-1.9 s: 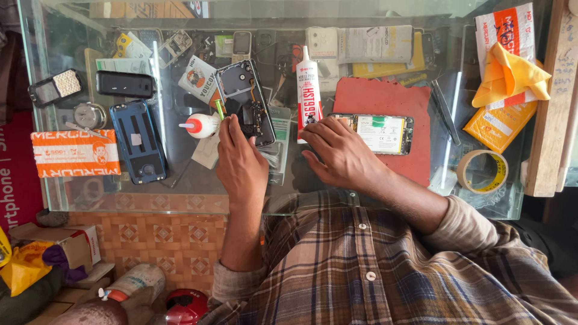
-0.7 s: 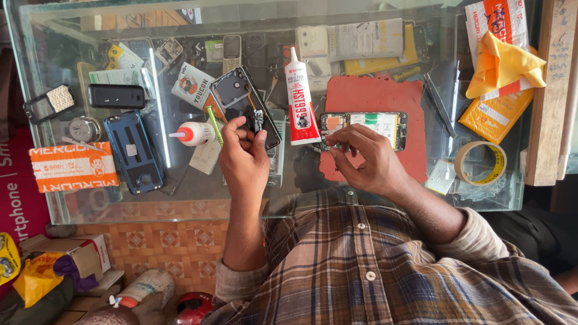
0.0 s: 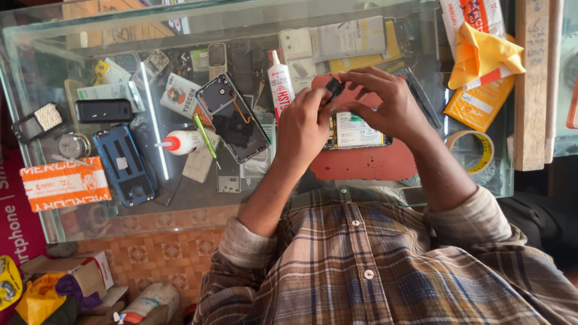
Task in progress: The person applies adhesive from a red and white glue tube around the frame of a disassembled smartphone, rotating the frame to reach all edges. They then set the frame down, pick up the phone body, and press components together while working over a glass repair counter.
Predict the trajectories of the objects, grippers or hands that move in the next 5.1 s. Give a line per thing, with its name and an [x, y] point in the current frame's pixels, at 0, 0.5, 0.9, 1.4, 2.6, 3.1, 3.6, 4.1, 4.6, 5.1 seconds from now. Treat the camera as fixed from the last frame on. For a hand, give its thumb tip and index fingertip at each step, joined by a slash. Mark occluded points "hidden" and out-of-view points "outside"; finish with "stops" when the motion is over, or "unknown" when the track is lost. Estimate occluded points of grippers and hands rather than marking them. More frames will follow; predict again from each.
small black phone speaker module: [333, 88] [331, 93] [329, 92] [329, 90] [353, 138] [380, 140] [375, 133] [376, 132] stops
left hand: [331, 104]/[325, 96] [326, 105]/[326, 100] [322, 107]/[321, 101] [323, 104]/[320, 98] [330, 142]/[346, 133] [365, 152]/[363, 121] [359, 149]/[378, 126] [361, 152]/[375, 129] [374, 142]/[377, 130] [374, 142]/[376, 131]
right hand: [346, 107]/[342, 73] [342, 100]/[338, 88] [351, 97]/[340, 86] [339, 93]/[335, 81] [363, 137]/[357, 128] [386, 157]/[391, 145] [380, 150]/[382, 137] [389, 143]/[385, 130] [389, 146]/[378, 108] [384, 144]/[380, 109]

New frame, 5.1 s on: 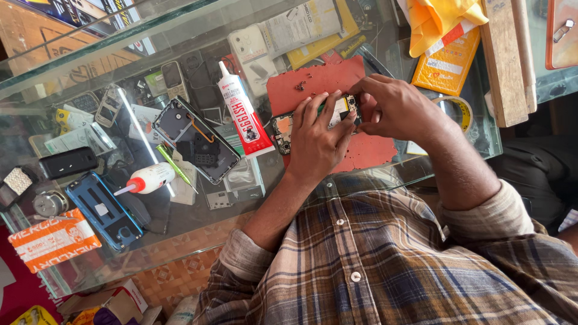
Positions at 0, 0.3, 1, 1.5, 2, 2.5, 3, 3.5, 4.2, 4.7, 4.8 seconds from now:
red and white glue tube: [242, 111] [242, 111] [242, 111] [242, 111] [242, 111] [242, 111] [242, 111] [242, 111] [242, 111] [239, 96] [236, 88]
left hand: [352, 127]/[351, 114] [355, 128]/[354, 112] [354, 127]/[352, 113] [357, 131]/[350, 115] [357, 129]/[350, 115] [358, 130]/[350, 115] [355, 127]/[350, 116] [355, 127]/[351, 116] [351, 133]/[350, 114] [262, 114]/[238, 90] [255, 106]/[236, 81]
right hand: [363, 126]/[350, 91] [367, 128]/[351, 93] [365, 124]/[353, 92] [350, 94]/[356, 94] [353, 91]/[358, 94] [350, 92]/[361, 95] [355, 102]/[358, 95] [363, 130]/[356, 92] [361, 107]/[363, 86] [398, 84]/[401, 71] [395, 84]/[399, 75]

